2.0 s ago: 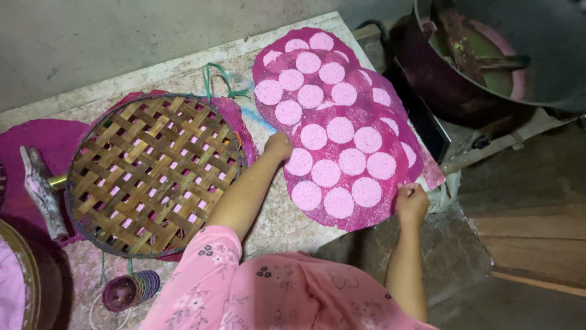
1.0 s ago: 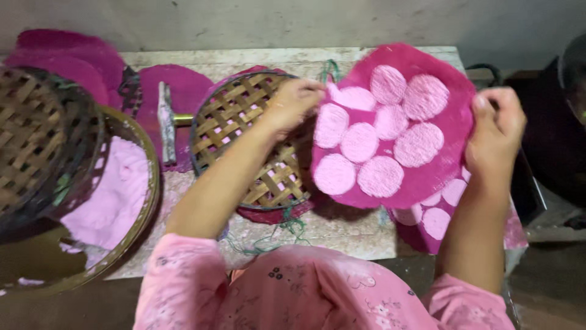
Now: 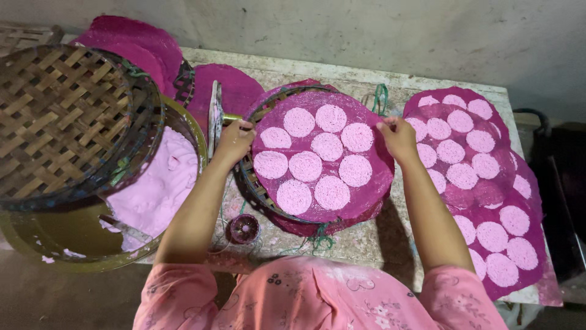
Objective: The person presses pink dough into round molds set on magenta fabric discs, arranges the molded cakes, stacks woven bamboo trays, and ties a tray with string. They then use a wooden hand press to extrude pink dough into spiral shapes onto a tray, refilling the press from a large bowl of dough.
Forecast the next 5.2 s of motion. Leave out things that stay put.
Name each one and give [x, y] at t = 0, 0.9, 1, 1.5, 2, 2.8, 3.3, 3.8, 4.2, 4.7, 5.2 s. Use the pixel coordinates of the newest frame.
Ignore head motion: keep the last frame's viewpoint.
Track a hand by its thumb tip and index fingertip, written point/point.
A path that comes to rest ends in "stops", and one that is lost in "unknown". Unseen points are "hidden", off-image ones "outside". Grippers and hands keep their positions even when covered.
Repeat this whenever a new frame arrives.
magenta fabric disc with ten pink cakes: [320, 156] [313, 148] [312, 149] [313, 145] [312, 151] [312, 151] [312, 151] [312, 151] [312, 151] [312, 151] hidden
light woven bamboo tray: [55, 119] [55, 119] [55, 119] [55, 119] [55, 119] [55, 119] [55, 119] [55, 119] [55, 125] [74, 81] [333, 149]
small purple plastic cup: [244, 228] [244, 228] [244, 228] [244, 228] [274, 223] [326, 213] [274, 112] [313, 103] [380, 143] [375, 140] hidden
small orange plastic cup: hidden hidden hidden hidden hidden [314, 211] [260, 115] [263, 108] stops
left hand: [254, 134]/[251, 127] [252, 140]/[239, 126] [253, 141]/[241, 126] [254, 143]/[245, 126] [233, 203]/[230, 183] [255, 236]/[240, 201] [240, 234]/[227, 206] [81, 232]/[76, 229] [3, 190]/outside outside [253, 163]/[247, 140]
right hand: [380, 125]/[384, 124] [327, 217]/[323, 206] [322, 218]/[320, 208] [333, 217]/[333, 210] [254, 243]/[243, 217] [324, 232]/[323, 197] [266, 135]/[274, 101] [302, 117]/[320, 90] [368, 142]/[399, 123] [367, 146]/[378, 129] [407, 185]/[427, 164]

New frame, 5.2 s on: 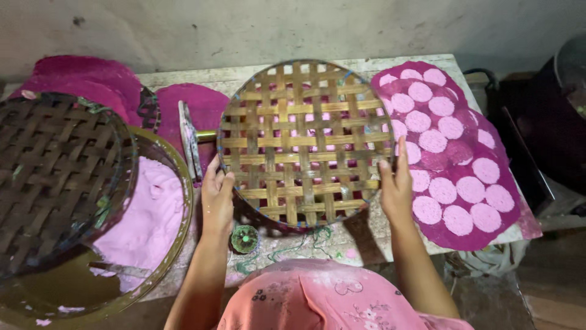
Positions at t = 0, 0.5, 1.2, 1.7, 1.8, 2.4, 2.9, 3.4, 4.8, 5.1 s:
sheer magenta fabric disc with ten pink cakes: [428, 126] [428, 126] [425, 127] [416, 132] [417, 132] [461, 88] [313, 136] [302, 140] [287, 139] [287, 139]
light woven bamboo tray: [307, 142] [298, 150] [281, 212] stops
small green plastic cup: [243, 238] [243, 238] [243, 238] [243, 238] [243, 238] [243, 238] [243, 238] [243, 238] [266, 194] [269, 162]
left hand: [232, 173]/[221, 152] [225, 184]/[213, 168] [391, 95]/[392, 92] [373, 105]/[371, 99] [371, 105]/[369, 99] [401, 50]/[391, 48] [230, 110]/[228, 107] [228, 130]/[221, 125] [266, 217]/[239, 184] [278, 210]/[250, 175]
right hand: [382, 161]/[396, 137] [358, 165]/[372, 143] [477, 149]/[481, 152] [471, 149]/[474, 153] [474, 148]/[477, 151] [544, 87]/[536, 88] [388, 91]/[390, 92] [376, 105]/[379, 105] [272, 211]/[251, 179] [269, 181]/[256, 148]

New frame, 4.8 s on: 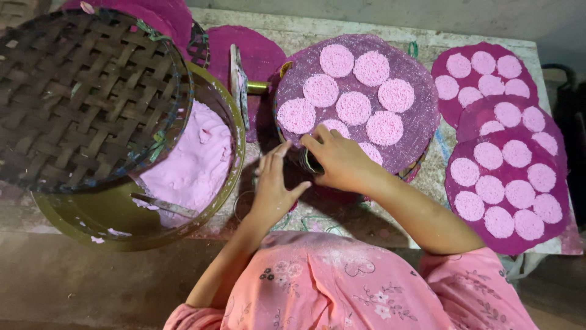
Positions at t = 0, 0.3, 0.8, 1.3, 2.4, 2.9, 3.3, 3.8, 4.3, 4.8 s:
magenta fabric disc with ten pink cakes: [506, 191] [506, 191] [506, 191] [506, 191] [506, 191] [506, 191] [506, 191] [502, 192] [494, 193] [504, 198]
dark woven bamboo tray: [87, 99] [87, 99] [87, 99] [87, 99] [77, 71] [352, 103] [345, 111] [337, 112] stops
small green plastic cup: [311, 159] [321, 127] [320, 41] [429, 107] hidden [279, 196] stops
left hand: [307, 183]/[287, 144] [320, 178]/[299, 136] [217, 176]/[179, 152] [63, 180]/[52, 179] outside [263, 113]/[257, 89] [269, 124]/[258, 102] [422, 142]/[435, 117] [450, 148]/[443, 143] [461, 150]/[460, 143]
right hand: [316, 178]/[301, 141] [320, 146]/[312, 109] [313, 64]/[321, 22] [415, 126]/[434, 94] [276, 208]/[268, 180] [442, 149]/[462, 126] [423, 150]/[445, 130] [539, 209]/[552, 205] [563, 215]/[564, 219] outside

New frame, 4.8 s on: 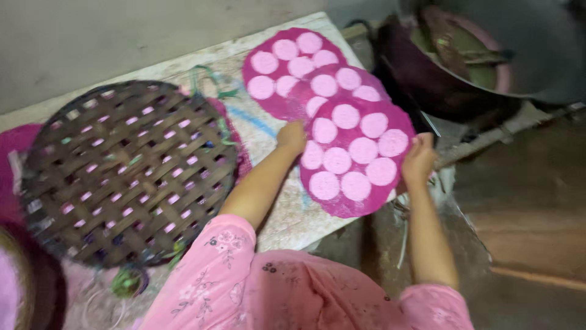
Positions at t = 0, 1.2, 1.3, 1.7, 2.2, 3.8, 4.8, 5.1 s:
magenta fabric disc with ten pink cakes: [355, 156] [128, 163] [101, 175] [101, 175] [101, 175] [101, 175] [101, 175] hidden
brown woven bamboo tray: outside outside outside outside outside outside [1, 162] [131, 160]
small green plastic cup: [127, 281] [127, 281] [127, 281] [108, 270] [73, 250] [126, 92] [146, 141] hidden
left hand: [307, 131]/[304, 125] [36, 181]/[24, 173] [5, 193]/outside outside [68, 277]/[48, 256] outside outside [61, 224]/[22, 204]
right hand: [417, 137]/[417, 136] [206, 81]/[209, 74] [190, 125]/[183, 114] [141, 289]/[112, 276] [101, 266]/[56, 240] [117, 120]/[116, 78] [123, 174]/[122, 130] [218, 173]/[222, 155]

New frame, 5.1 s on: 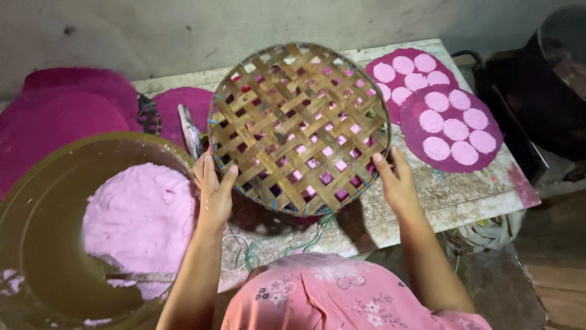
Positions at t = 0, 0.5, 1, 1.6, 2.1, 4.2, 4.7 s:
magenta fabric disc with eight pink cakes: [452, 128] [452, 128] [452, 128] [447, 132] [461, 127] [443, 54] [325, 111]
brown woven bamboo tray: [299, 130] [305, 137] [324, 200] stops
left hand: [235, 169]/[212, 146] [240, 177]/[216, 156] [411, 126]/[416, 99] [402, 123]/[381, 119] [410, 113]/[401, 114] [358, 56]/[354, 46] [236, 85]/[233, 83]
right hand: [377, 154]/[376, 141] [378, 164]/[387, 147] [471, 149]/[471, 144] [496, 131]/[497, 136] [515, 114]/[516, 115] [508, 18]/[513, 20] [395, 65]/[398, 68]

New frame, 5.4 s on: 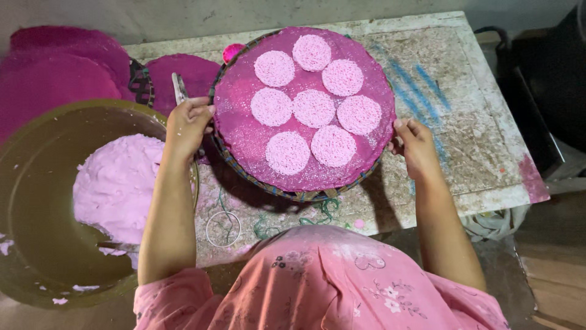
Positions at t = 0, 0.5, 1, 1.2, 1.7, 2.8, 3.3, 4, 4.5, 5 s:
green string loop: [349, 53] [349, 53] [349, 53] [349, 53] [349, 47] [350, 6] [349, 9] [348, 15] outside outside
green string loop: [261, 226] [261, 226] hidden hidden hidden [194, 201] [253, 229] [213, 203] [185, 268] [256, 170]
left hand: [213, 110]/[211, 104] [209, 108]/[211, 103] [188, 135]/[179, 120] [218, 183]/[215, 170] [229, 200]/[220, 192] [171, 204]/[169, 173] [246, 198]/[209, 177] [208, 233]/[213, 226] [171, 298]/[153, 275] [121, 114]/[148, 112]
right hand: [397, 122]/[392, 127] [393, 122]/[393, 120] [409, 112]/[405, 108] [395, 104]/[390, 105] [359, 46]/[339, 61] [346, 2]/outside unknown

